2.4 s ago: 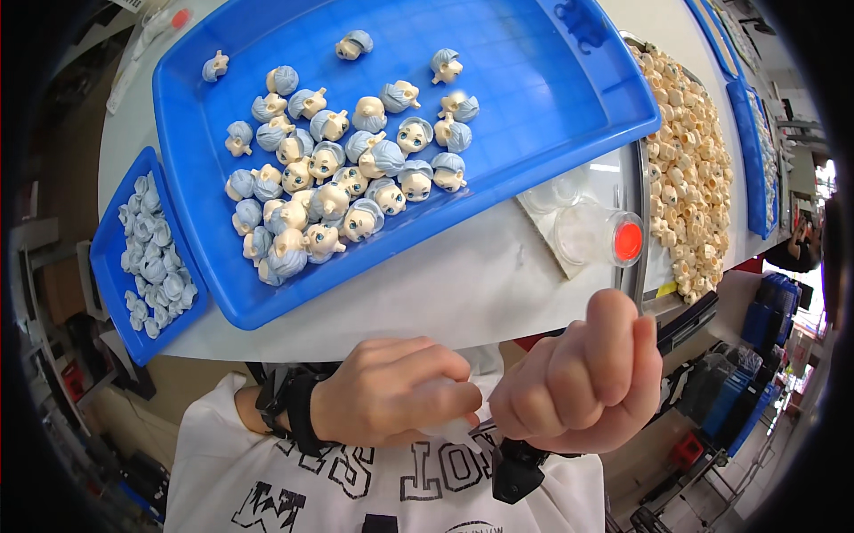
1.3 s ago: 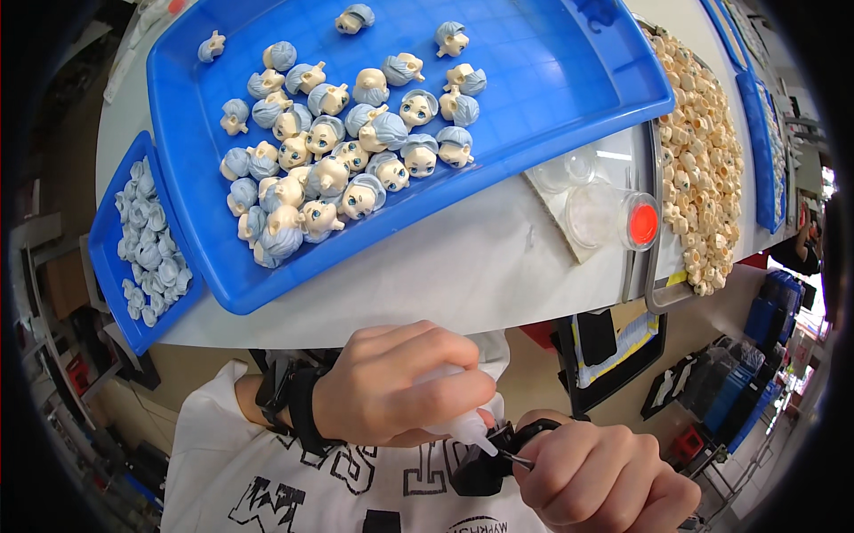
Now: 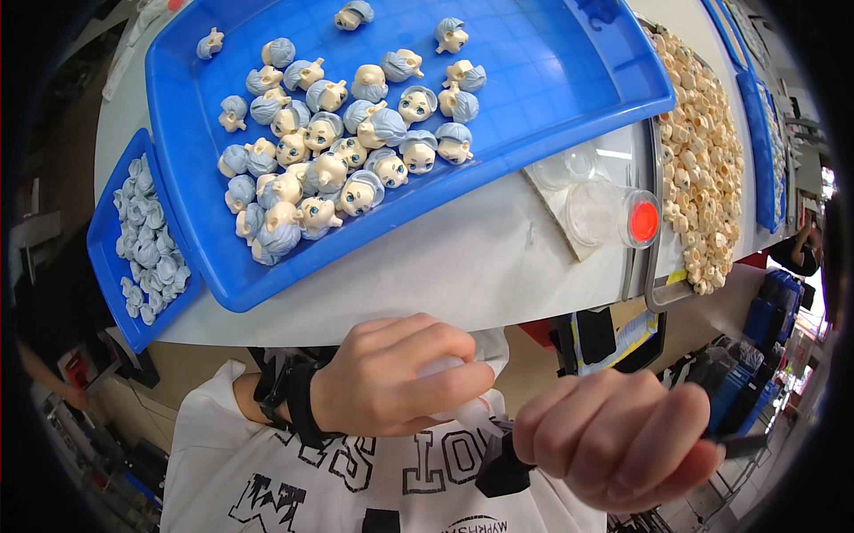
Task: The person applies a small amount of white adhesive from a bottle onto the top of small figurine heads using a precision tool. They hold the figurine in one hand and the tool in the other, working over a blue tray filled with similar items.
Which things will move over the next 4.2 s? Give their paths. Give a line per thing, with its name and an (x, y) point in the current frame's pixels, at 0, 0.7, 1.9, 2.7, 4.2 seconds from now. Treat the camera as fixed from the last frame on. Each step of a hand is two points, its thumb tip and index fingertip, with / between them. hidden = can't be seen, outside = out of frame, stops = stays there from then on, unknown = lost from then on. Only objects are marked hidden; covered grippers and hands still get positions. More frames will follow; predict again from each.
black utility knife: (627, 440) (609, 429) (635, 420) (607, 427) (640, 391)
left hand: (473, 396)/(485, 374) (481, 398)/(483, 367) (472, 394)/(485, 374) (468, 375)/(475, 351) (457, 387)/(478, 368)
right hand: (732, 448)/(626, 479) (714, 426)/(636, 451) (746, 403)/(654, 441) (712, 435)/(623, 443) (714, 365)/(618, 419)

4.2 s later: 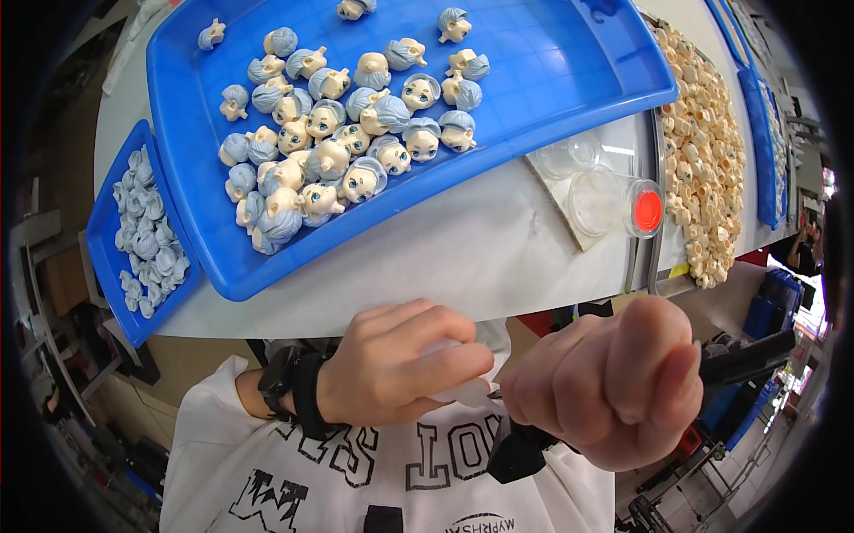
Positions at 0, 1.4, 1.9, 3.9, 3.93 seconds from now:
black utility knife: (647, 376) (606, 366) (620, 437) (552, 460) (552, 461)
left hand: (459, 377)/(480, 357) (472, 393)/(487, 364) (489, 392)/(493, 365) (499, 417)/(480, 367) (500, 417)/(480, 368)
right hand: (721, 347)/(625, 405) (691, 303)/(649, 365) (732, 436)/(654, 462) outside/(545, 513) outside/(545, 514)

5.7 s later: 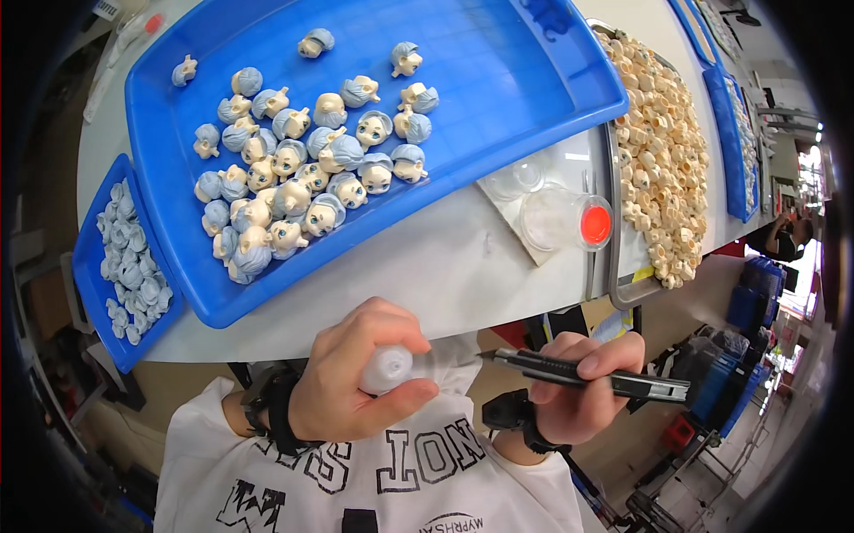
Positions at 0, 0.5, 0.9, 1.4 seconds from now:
small translucent white glue bottle: (387, 369) (388, 371) (418, 399) (411, 397)
black utility knife: (587, 376) (593, 384) (556, 449) (557, 448)
left hand: (437, 387)/(419, 343) (437, 392)/(422, 350) (455, 447)/(453, 382) (455, 450)/(444, 385)
right hand: (592, 374)/(593, 359) (611, 387)/(574, 374) (532, 475)/(561, 440) (514, 466)/(529, 435)

